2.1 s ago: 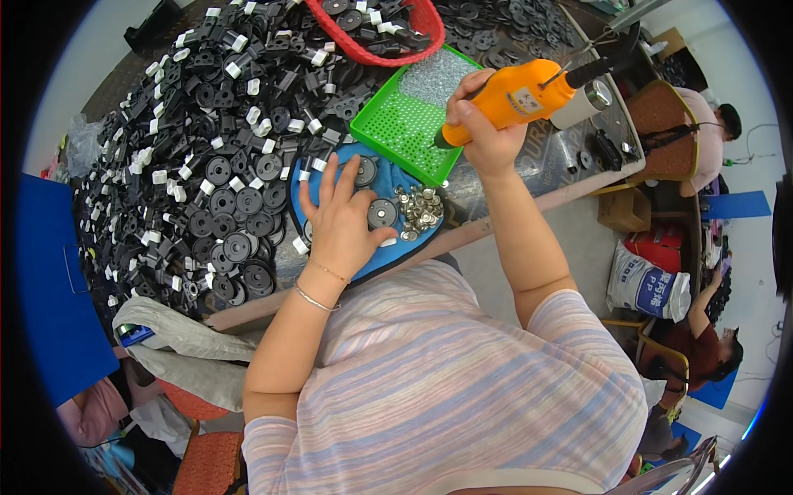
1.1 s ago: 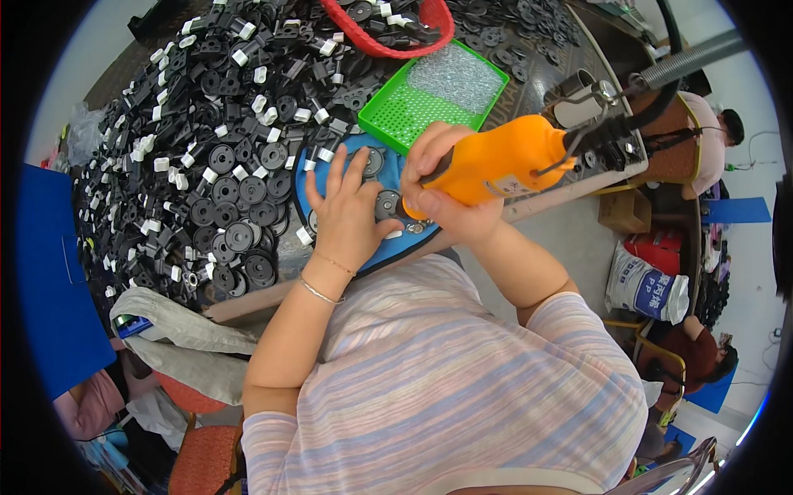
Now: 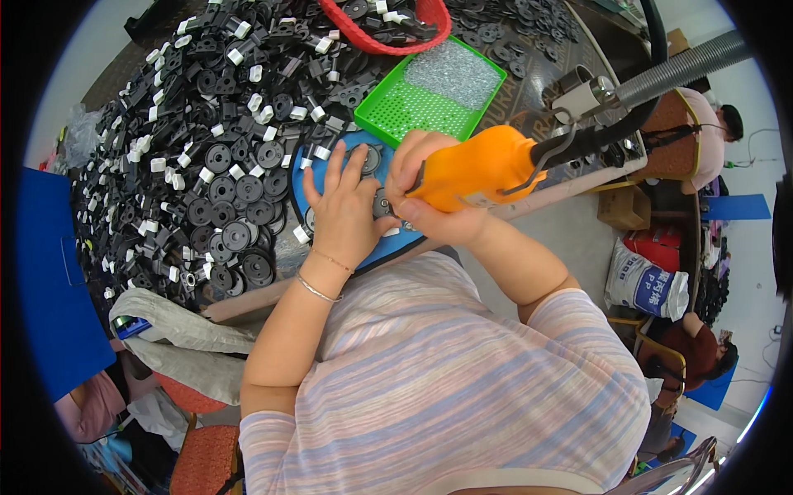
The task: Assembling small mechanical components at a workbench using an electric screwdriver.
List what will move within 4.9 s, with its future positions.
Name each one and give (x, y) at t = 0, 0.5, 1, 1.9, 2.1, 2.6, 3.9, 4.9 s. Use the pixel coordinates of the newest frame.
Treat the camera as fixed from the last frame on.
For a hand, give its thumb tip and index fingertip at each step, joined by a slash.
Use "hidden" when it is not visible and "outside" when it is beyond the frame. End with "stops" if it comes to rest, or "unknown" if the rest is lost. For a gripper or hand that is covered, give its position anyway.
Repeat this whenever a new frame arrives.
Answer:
orange electric screwdriver: (473, 171) (548, 133) (538, 104) (544, 127) (450, 138) (342, 148) (500, 64) (415, 125)
black pulley assembly with white clip: (311, 219) (311, 219) (311, 219) (322, 216) (323, 216) (325, 217) (343, 192) (347, 190)
left hand: (388, 219)/(376, 193) (391, 226)/(377, 194) (389, 226)/(375, 194) (335, 245)/(308, 203) (339, 236)/(314, 202) (343, 232)/(321, 202) (355, 211)/(330, 178) (361, 209)/(337, 178)
right hand: (394, 206)/(402, 179) (466, 156)/(480, 117) (478, 107)/(496, 87) (468, 133)/(491, 101) (353, 184)/(362, 142) (287, 205)/(290, 177) (457, 64)/(460, 47) (356, 171)/(355, 129)

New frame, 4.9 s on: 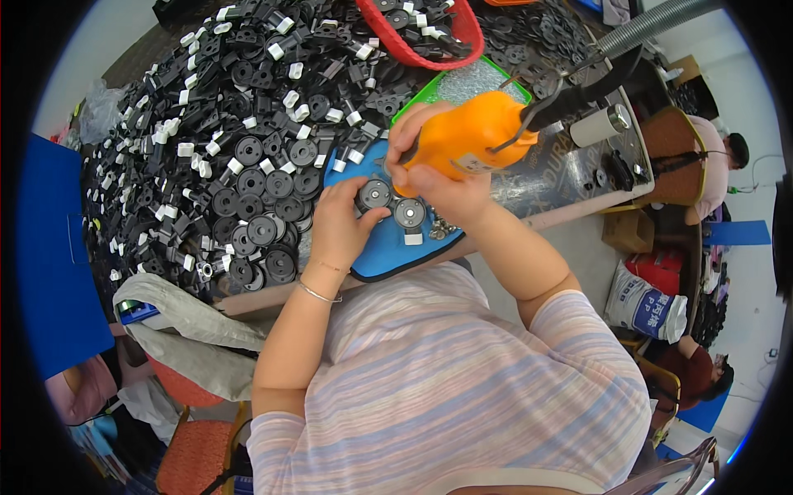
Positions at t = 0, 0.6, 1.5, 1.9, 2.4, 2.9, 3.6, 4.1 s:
orange electric screwdriver: (465, 140) (460, 139) (505, 155) (483, 155) (433, 140) (509, 123) (536, 126) (541, 150)
left hand: (386, 215)/(365, 183) (387, 214)/(368, 183) (382, 212)/(376, 206) (389, 211)/(371, 181) (385, 213)/(368, 181) (383, 214)/(367, 182) (392, 212)/(380, 178) (392, 208)/(386, 204)
right hand: (407, 176)/(406, 137) (398, 177)/(399, 141) (452, 193)/(432, 148) (415, 190)/(410, 144) (378, 186)/(378, 153) (468, 143)/(460, 118) (489, 142)/(475, 115) (515, 176)/(477, 137)

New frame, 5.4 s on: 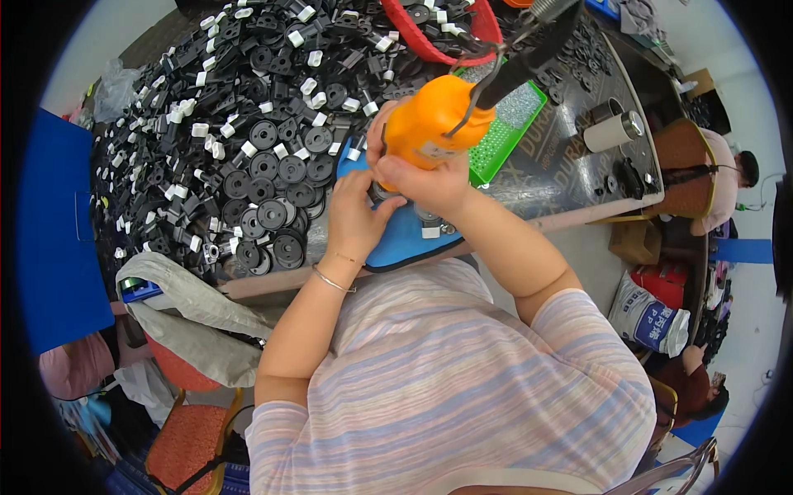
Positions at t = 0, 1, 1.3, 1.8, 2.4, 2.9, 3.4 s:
orange electric screwdriver: (431, 125) (588, 144) (601, 156) (605, 172) (582, 166) (473, 114) (473, 114)
black pulley assembly with white clip: (429, 217) (429, 217) (429, 217) (430, 207) (613, 82) hidden hidden
black pulley assembly with white clip: hidden (410, 158) (417, 101) hidden hidden hidden hidden
black pulley assembly with white clip: (383, 192) (385, 162) (397, 111) hidden hidden hidden hidden
left hand: (402, 201)/(381, 180) (415, 176)/(406, 140) (419, 118)/(409, 76) (428, 218)/(428, 168) (441, 59)/(447, 6) (379, 215)/(368, 179) (277, 252)/(267, 233)
right hand: (373, 167)/(377, 138) (581, 154)/(563, 121) (605, 159)/(590, 131) (605, 171)/(600, 147) (616, 162)/(592, 136) (542, 85)/(543, 73) (532, 47)/(540, 35)

